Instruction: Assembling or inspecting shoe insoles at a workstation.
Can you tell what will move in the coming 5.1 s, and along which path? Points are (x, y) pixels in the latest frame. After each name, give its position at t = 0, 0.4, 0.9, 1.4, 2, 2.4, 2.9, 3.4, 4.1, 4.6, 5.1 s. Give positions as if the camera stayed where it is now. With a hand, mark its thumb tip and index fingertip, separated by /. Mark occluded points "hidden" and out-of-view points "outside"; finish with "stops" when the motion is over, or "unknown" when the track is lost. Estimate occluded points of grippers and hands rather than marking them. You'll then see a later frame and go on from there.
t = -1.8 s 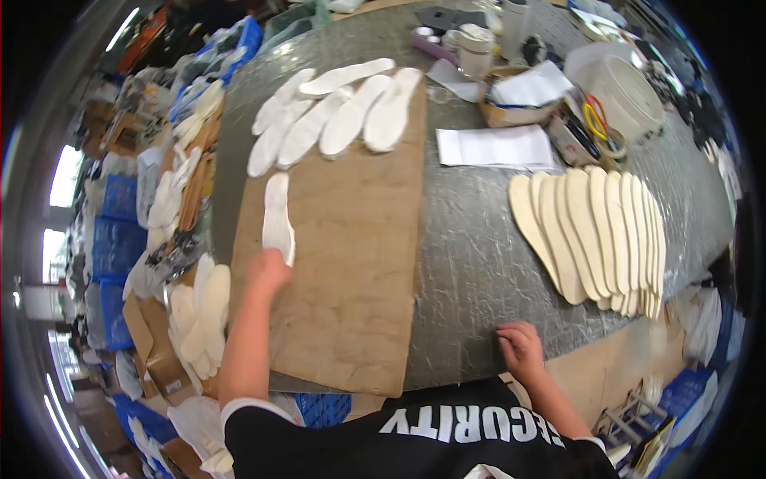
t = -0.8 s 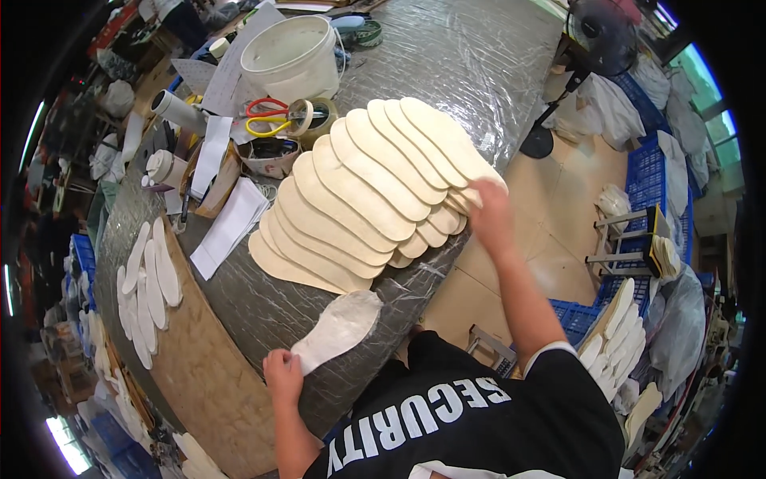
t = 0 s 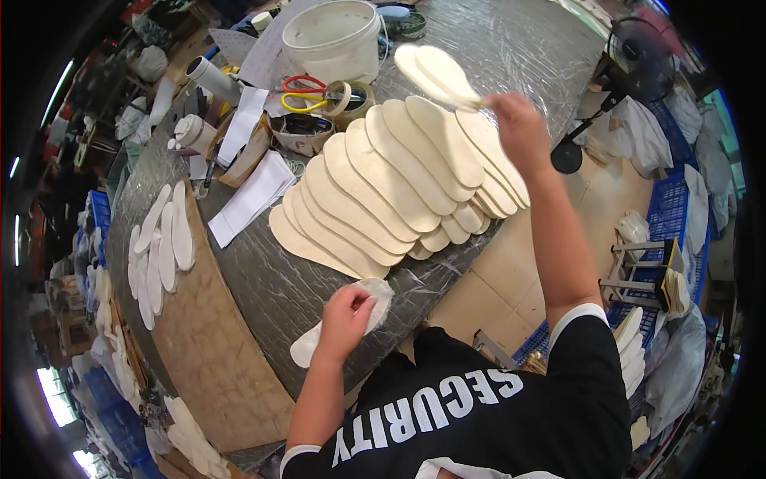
white fleece insole liner: (340, 323) (380, 301) (380, 301) (380, 301) (341, 325) (393, 315) (400, 323) (403, 325) hidden hidden (364, 303)
cream felt insole marked 6: (448, 79) (443, 131) (488, 81) (539, 87) (298, 319) (342, 337) (360, 326) (364, 324) stops
cream felt insole marked 6: (419, 74) (417, 138) (428, 131) (428, 166) stops
left hand: (370, 303)/(363, 300) (433, 202)/(436, 177) (430, 186)/(424, 181) (371, 140)/(402, 142) (285, 344)/(296, 315) (336, 379)/(331, 332) (351, 362)/(351, 318) (352, 364)/(353, 317) (351, 363)/(353, 317) (354, 362)/(354, 316) (358, 367)/(361, 321)
right hand: (497, 109)/(492, 104) (472, 162)/(469, 160) (547, 90)/(540, 84) (562, 130)/(559, 113) (390, 304)/(392, 288) (418, 325)/(412, 319) (417, 325)/(405, 309) (415, 326)/(401, 306) (415, 326)/(400, 307) (412, 324)/(402, 305) (406, 326)/(407, 315)

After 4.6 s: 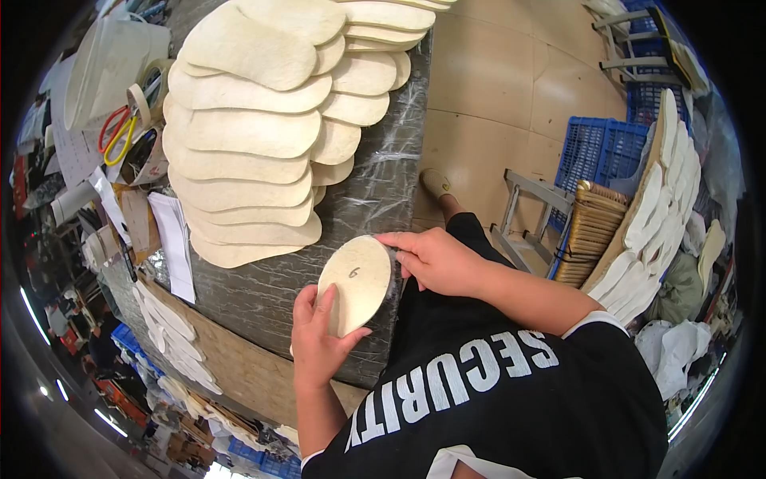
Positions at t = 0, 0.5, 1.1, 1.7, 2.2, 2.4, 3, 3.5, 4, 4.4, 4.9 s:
white fleece insole liner: hidden (328, 269) (329, 269) (329, 268) (321, 278) (320, 295) (321, 295) (300, 340) (305, 345) (290, 357) (288, 365)
cream felt insole marked 6: (349, 289) (351, 295) (350, 298) (348, 297) (345, 301) (342, 306) (342, 307) (320, 322) (321, 329) stops
left hand: (367, 334)/(331, 289) (375, 338)/(340, 292) (374, 338)/(339, 289) (370, 336)/(337, 285) (369, 336)/(332, 286) (333, 345)/(297, 319) (318, 337)/(309, 333) (312, 346)/(314, 336) (319, 339)/(324, 339) (311, 350)/(314, 347) (311, 356)/(315, 355)
right hand: (400, 256)/(374, 238) (393, 265)/(390, 246) (405, 266)/(398, 242) (404, 267)/(396, 242) (387, 320)/(340, 269) (394, 315)/(347, 264) (386, 318)/(338, 261) (314, 339)/(308, 333) stops

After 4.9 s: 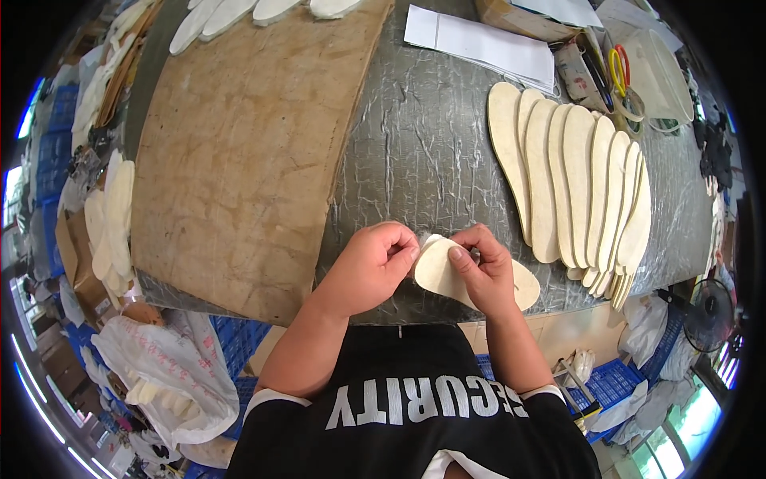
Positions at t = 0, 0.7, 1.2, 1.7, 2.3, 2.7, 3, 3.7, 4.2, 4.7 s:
white fleece insole liner: (431, 239) (436, 240) (443, 238) (449, 251) (440, 243) (434, 231) (438, 224) (510, 338) (507, 356) (464, 280)
cream felt insole marked 6: (474, 274) (474, 276) (477, 276) (477, 277) (473, 278) (471, 273) (468, 279) (498, 314) (498, 341) (483, 297)
left hand: (412, 252)/(415, 257) (412, 256)/(411, 252) (413, 252)/(410, 247) (427, 270)/(420, 258) (418, 262)/(415, 251) (406, 245)/(402, 236) (409, 235)/(403, 230) (472, 305)/(476, 290) (470, 312)/(475, 297) (420, 255)/(418, 242)
right hand: (448, 253)/(451, 247) (451, 247)/(452, 236) (433, 246)/(434, 239) (440, 271)/(443, 253) (439, 269)/(446, 246) (451, 271)/(457, 247) (452, 261)/(454, 249) (440, 278)/(433, 282) (418, 301)/(416, 311) (450, 275)/(452, 268)

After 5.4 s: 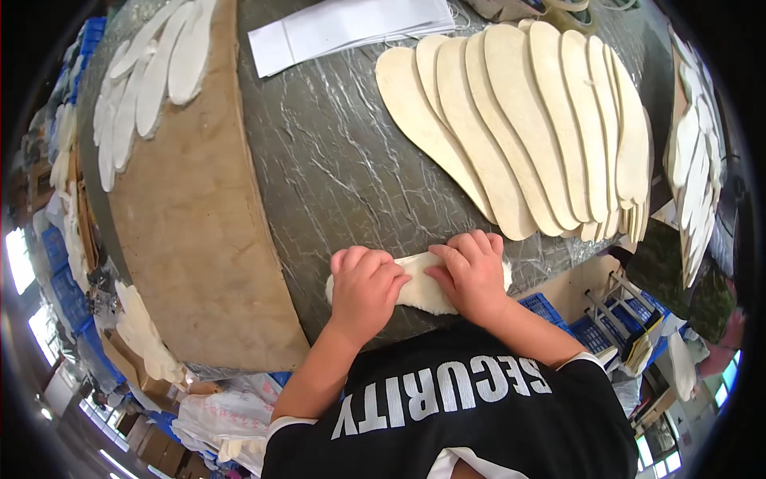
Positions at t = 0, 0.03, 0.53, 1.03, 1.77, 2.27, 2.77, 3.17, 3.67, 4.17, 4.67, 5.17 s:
white fleece insole liner: (419, 285) (419, 284) (420, 281) (418, 281) (421, 280) (126, 362) (128, 355) stops
cream felt insole marked 6: (416, 257) (417, 256) (417, 252) hidden hidden (127, 378) (138, 357) stops
white fleece insole liner: hidden hidden hidden hidden hidden hidden hidden hidden (267, 195) (307, 175) (404, 249) (387, 272)
left hand: (405, 281)/(399, 267) (406, 281)/(400, 269) (408, 284)/(401, 277) (404, 266)/(398, 263) (398, 296)/(388, 266) (149, 392)/(140, 386) (286, 265)/(276, 247) (286, 254)/(275, 239) (232, 270)/(227, 263) (251, 270)/(244, 263) (284, 275)/(283, 265) (332, 265)/(335, 262)
right hand: (433, 274)/(435, 254) (434, 274)/(437, 255) (433, 274)/(443, 265) (431, 258)/(439, 253) (483, 254)/(467, 227) (445, 278)/(441, 270) (515, 161)/(529, 138) (212, 157)/(209, 135) (267, 228)/(261, 206) (380, 164)/(385, 150) (486, 273)/(487, 258) (461, 269)/(457, 253)

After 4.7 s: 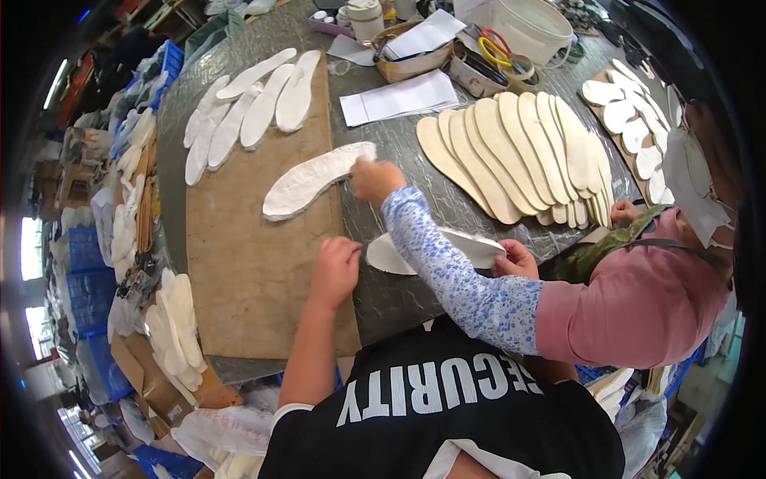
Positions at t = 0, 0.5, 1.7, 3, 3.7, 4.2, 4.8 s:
cream felt insole marked 6: (574, 146) (574, 146) (574, 146) (574, 146) (574, 146) (574, 142) (616, 102)
white fleece insole liner: (433, 250) (421, 267) (423, 256) stops
left hand: (350, 252)/(351, 244) (382, 258)/(383, 259) (358, 245)/(360, 236) (431, 313)/(414, 325) (453, 323)/(438, 329) (455, 324)/(439, 330) (472, 288)/(464, 287)
right hand: (494, 258)/(493, 248) (475, 254)/(471, 243) (526, 200)/(532, 186) (556, 232)/(561, 223) (569, 197)/(573, 186) (569, 177)/(571, 171) (624, 125)/(621, 128)

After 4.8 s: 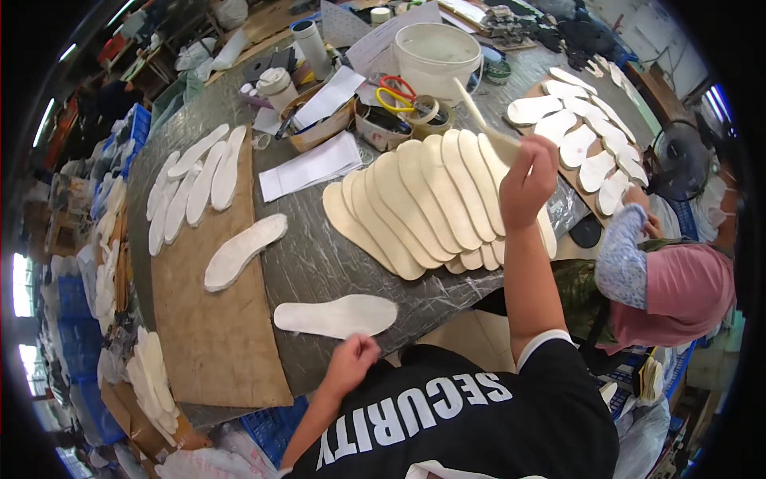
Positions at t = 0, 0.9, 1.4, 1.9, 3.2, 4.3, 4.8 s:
cream felt insole marked 6: (491, 126) (347, 312) (358, 315) (350, 319) (343, 293) (339, 290) (299, 280)
white fleece insole liner: (336, 316) (352, 299) (375, 304) hidden (343, 299) (320, 305) (295, 303)
left hand: (372, 347)/(369, 345) (319, 354)/(325, 312) (316, 347)/(333, 305) (314, 345)/(334, 303) (323, 341)/(328, 304) (308, 315)/(305, 305) (274, 313)/(276, 305)
right hand: (519, 148)/(516, 152) (395, 331)/(386, 318) (391, 329)/(381, 316) unknown

